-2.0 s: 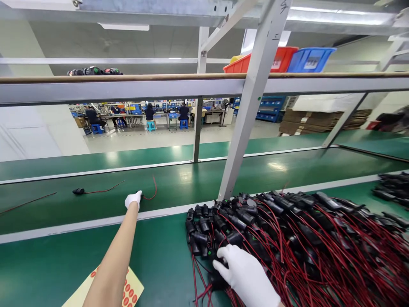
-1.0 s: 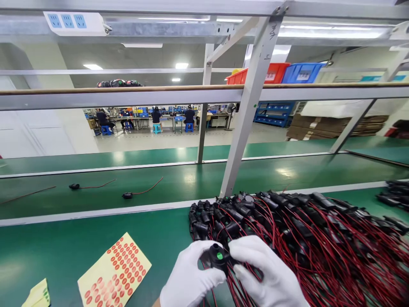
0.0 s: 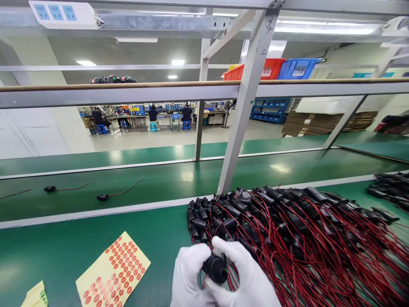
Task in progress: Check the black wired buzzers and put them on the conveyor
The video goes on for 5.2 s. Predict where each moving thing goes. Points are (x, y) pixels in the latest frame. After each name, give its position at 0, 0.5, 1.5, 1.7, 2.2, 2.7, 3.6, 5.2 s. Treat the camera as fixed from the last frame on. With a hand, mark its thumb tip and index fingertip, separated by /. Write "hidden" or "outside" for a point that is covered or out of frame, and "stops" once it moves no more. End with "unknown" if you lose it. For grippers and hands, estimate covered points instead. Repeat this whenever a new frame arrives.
black wired buzzer: (215, 269) (217, 259) (148, 190) (144, 187) (129, 193) stops
black wired buzzer: (214, 258) (214, 258) (214, 258) (211, 258) (207, 245) (202, 274) (198, 262) (133, 187)
left hand: (216, 279)/(209, 253) (220, 286)/(206, 250) unknown
right hand: (214, 275)/(213, 242) (222, 271)/(209, 245) (226, 253)/(222, 254) (223, 254)/(218, 258) (217, 236)/(215, 239) (215, 262)/(213, 265) (209, 271)/(198, 242) (205, 222)/(204, 223)

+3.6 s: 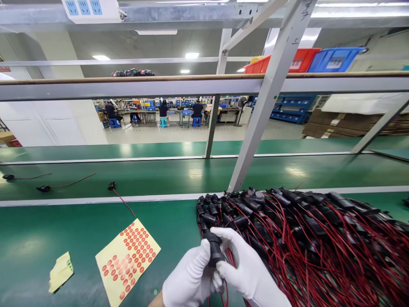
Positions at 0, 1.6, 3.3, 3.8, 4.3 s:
black wired buzzer: (214, 248) (146, 178) hidden hidden hidden
black wired buzzer: hidden (206, 211) outside (311, 257) (256, 251)
left hand: (208, 239)/(220, 269) (156, 170)/(158, 171) (342, 264)/(337, 264) (292, 253)/(287, 228) (259, 262)/(264, 257)
right hand: (220, 260)/(210, 232) (214, 216)/(213, 217) outside/(346, 289) unknown

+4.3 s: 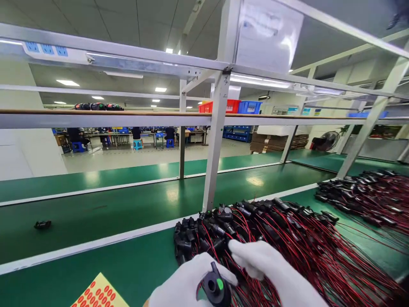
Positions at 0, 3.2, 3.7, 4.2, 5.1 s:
black wired buzzer: (216, 288) (66, 218) stops
black wired buzzer: hidden (197, 245) (192, 246) (207, 263) (154, 189)
left hand: (230, 295)/(235, 287) (190, 240)/(203, 246) (184, 240)/(206, 239) (212, 275)/(210, 245) (155, 185)/(161, 186)

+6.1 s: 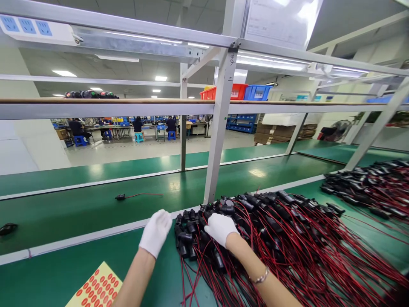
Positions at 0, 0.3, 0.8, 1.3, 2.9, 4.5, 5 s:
black wired buzzer: hidden (191, 208) (175, 230) (195, 243) (216, 269) (213, 249) (148, 239)
left hand: (159, 209)/(163, 207) (191, 231)/(202, 234) (181, 224)/(191, 223) (192, 232)/(206, 255) (227, 280)/(223, 261) (210, 255)/(209, 242) unknown
right hand: (205, 222)/(210, 220) (203, 198)/(206, 201) (225, 252)/(231, 272) (204, 256)/(202, 278) (231, 273)/(218, 274) (220, 253)/(210, 242) (221, 241)/(218, 243)

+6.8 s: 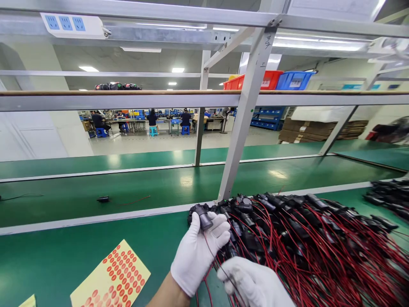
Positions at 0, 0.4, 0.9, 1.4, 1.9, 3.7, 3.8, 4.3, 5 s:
black wired buzzer: (204, 219) (213, 222) (211, 230) (215, 243) (230, 256) (88, 202) stops
black wired buzzer: hidden hidden hidden hidden hidden (225, 217) (224, 211) (200, 216) (226, 248)
left hand: (197, 211)/(215, 216) (207, 214)/(218, 215) (203, 218)/(223, 226) (231, 265)/(230, 230) (239, 276)/(242, 234) (185, 197)/(190, 200) (197, 206)/(203, 213) (197, 212)/(209, 210) (231, 261)/(231, 235)
right hand: (224, 266)/(217, 282) (231, 246)/(223, 246) unknown

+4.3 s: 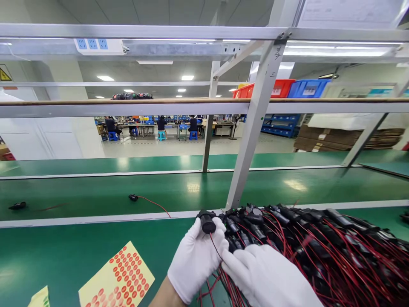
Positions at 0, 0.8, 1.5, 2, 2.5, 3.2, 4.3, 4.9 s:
black wired buzzer: (207, 222) (233, 257) outside hidden hidden outside outside outside
small yellow sheet of green stickers: (40, 298) (40, 298) (40, 298) (40, 298) outside outside hidden hidden
left hand: (203, 217)/(216, 217) (239, 270)/(238, 243) outside unknown
right hand: (242, 264)/(221, 252) (236, 268)/(231, 244) outside outside outside outside (153, 280)/(155, 291) (156, 270)/(154, 273)

